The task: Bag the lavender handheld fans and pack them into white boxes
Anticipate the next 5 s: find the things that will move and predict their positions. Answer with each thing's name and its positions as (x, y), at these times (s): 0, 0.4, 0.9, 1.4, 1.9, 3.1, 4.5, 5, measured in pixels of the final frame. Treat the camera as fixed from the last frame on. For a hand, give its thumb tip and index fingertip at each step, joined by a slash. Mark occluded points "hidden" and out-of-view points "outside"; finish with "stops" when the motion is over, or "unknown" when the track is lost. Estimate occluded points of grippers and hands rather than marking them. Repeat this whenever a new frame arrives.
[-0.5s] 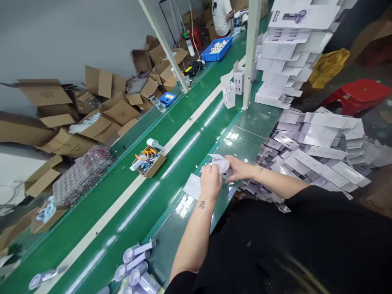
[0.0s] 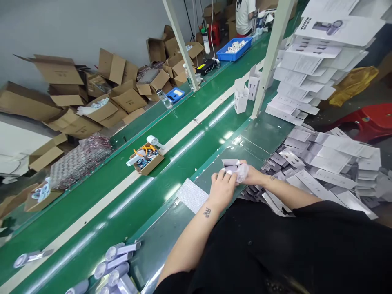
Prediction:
lavender fan in bubble bag: (236, 171) (225, 138) hidden hidden hidden hidden hidden hidden
white product box: (235, 170) (224, 141) (221, 120) (229, 104) stops
lavender handheld fan: (121, 250) (121, 250) (144, 226) (162, 207) (205, 185) (220, 225) (291, 201) (267, 203)
bubble wrap bag: (192, 196) (192, 196) (192, 196) (192, 196) (197, 198) (205, 206) (301, 198) (279, 198)
white product box: hidden hidden hidden hidden hidden hidden (335, 174) (321, 178)
left hand: (237, 181)/(237, 172) (215, 175)/(217, 172) unknown
right hand: (235, 180)/(234, 166) (228, 147)/(225, 133) (219, 117)/(217, 115) (182, 178)/(185, 185) (208, 185)/(208, 182) (213, 229)/(214, 217) (308, 202)/(305, 204) unknown

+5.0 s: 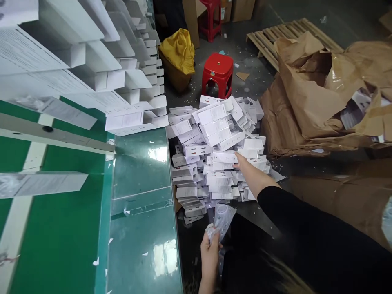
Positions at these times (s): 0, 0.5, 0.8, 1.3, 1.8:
lavender handheld fan: (220, 225) (195, 258) outside hidden hidden
bubble wrap bag: (220, 225) (191, 271) outside hidden hidden
white product box: (222, 197) (210, 258) outside hidden hidden
left hand: (218, 231)/(217, 227) (186, 279)/(184, 269) outside unknown

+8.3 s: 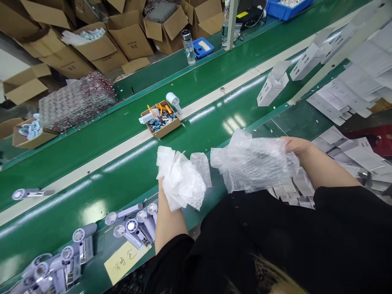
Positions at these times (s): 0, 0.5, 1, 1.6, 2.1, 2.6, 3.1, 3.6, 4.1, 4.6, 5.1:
bunch of white bubble bags: hidden (216, 166) (214, 169) (211, 174) (207, 180) stops
large clear bubble wrap sheet: (256, 162) (253, 126) (232, 137) (294, 133) outside hidden hidden hidden hidden hidden hidden
lavender handheld fan: (153, 214) (153, 214) (153, 214) hidden hidden hidden (142, 228) (162, 205) (251, 149) (239, 147) (233, 163)
bubble wrap bag: hidden hidden hidden hidden hidden hidden hidden (208, 156) (212, 146) (214, 138) (212, 149)
right hand: (269, 143)/(270, 155) (258, 141)/(252, 142) (233, 150)/(229, 150) (300, 156)/(303, 149) outside outside (224, 200)/(223, 180) (223, 189)/(222, 186) (250, 146)/(249, 144) (242, 144)/(232, 140) (229, 163)/(229, 156)

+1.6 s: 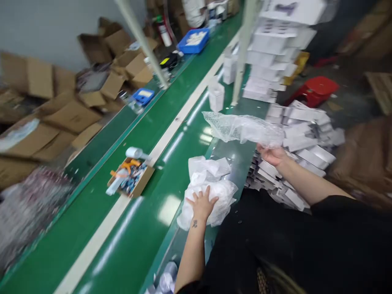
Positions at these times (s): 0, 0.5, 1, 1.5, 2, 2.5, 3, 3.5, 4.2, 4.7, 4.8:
bunch of white bubble bags: (207, 200) (206, 209) stops
large clear bubble wrap sheet: (245, 129) outside hidden hidden hidden hidden hidden hidden hidden hidden hidden
lavender handheld fan: hidden hidden hidden outside (174, 274) (225, 158) (214, 164) (217, 181) (240, 189) (242, 192) (246, 187)
bubble wrap bag: hidden hidden hidden hidden (191, 190) (190, 178) (189, 169) (191, 182) (223, 186) (241, 192) (245, 188)
right hand: (260, 143)/(258, 137) outside (389, 197)/(386, 204) (231, 219)/(220, 199) (220, 213)/(219, 209) (221, 157)/(220, 155) (212, 161)/(204, 161) (211, 185)/(209, 178) (229, 188)/(228, 180) (239, 175)/(242, 177) (232, 177)/(234, 181)

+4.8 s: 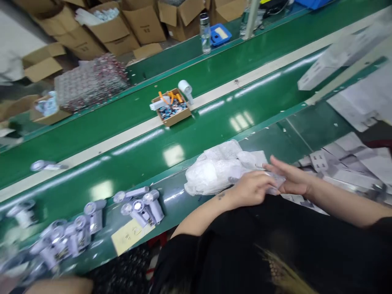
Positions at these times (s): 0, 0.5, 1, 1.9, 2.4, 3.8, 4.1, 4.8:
lavender handheld fan: (269, 181) (282, 132) (284, 137) stops
bubble wrap bag: (269, 181) (282, 132) (284, 137) stops
lavender handheld fan: (153, 205) (150, 203) (272, 149) (267, 174) (266, 178) (259, 156) (266, 141) (265, 142)
bubble wrap bag: hidden (251, 156) (251, 156) (256, 158) (250, 153) (258, 157) (266, 141) (265, 142)
lavender handheld fan: (130, 194) (130, 194) (130, 194) (130, 194) (130, 194) (130, 194) (126, 197) (277, 138)
bubble wrap bag: hidden hidden hidden hidden hidden (224, 152) (224, 152) (231, 145)
left hand: (267, 185)/(273, 188) (160, 203)/(151, 214) unknown
right hand: (268, 164)/(264, 169) (286, 137)/(290, 131) (276, 144)/(271, 145) (267, 169)/(264, 165) (264, 171)/(264, 169) (255, 157)/(256, 142) (264, 143)/(263, 136) (273, 132)/(276, 129)

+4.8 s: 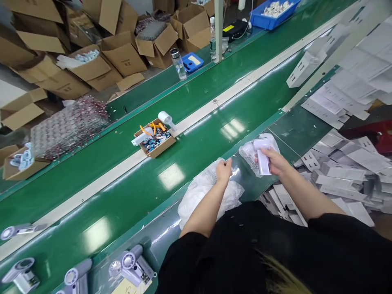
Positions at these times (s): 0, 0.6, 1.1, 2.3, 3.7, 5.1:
lavender handheld fan: (263, 155) (248, 162) (248, 181) (284, 214) (244, 169) (244, 169)
bubble wrap bag: (220, 167) (219, 170) (229, 169) (284, 215) (244, 169) (244, 169)
lavender handheld fan: hidden hidden hidden (157, 266) (223, 209) (227, 201)
bubble wrap bag: hidden hidden hidden hidden (184, 211) (209, 191)
left hand: (232, 160)/(231, 166) (233, 166)/(224, 167) (230, 175)/(233, 176) (276, 228)/(282, 233) (179, 216)/(184, 210) (215, 194)/(217, 193)
right hand: (257, 151)/(259, 147) (248, 161)/(246, 159) (251, 181)/(240, 170) (265, 193)/(263, 199) (228, 206)/(223, 198) (229, 209)/(226, 188)

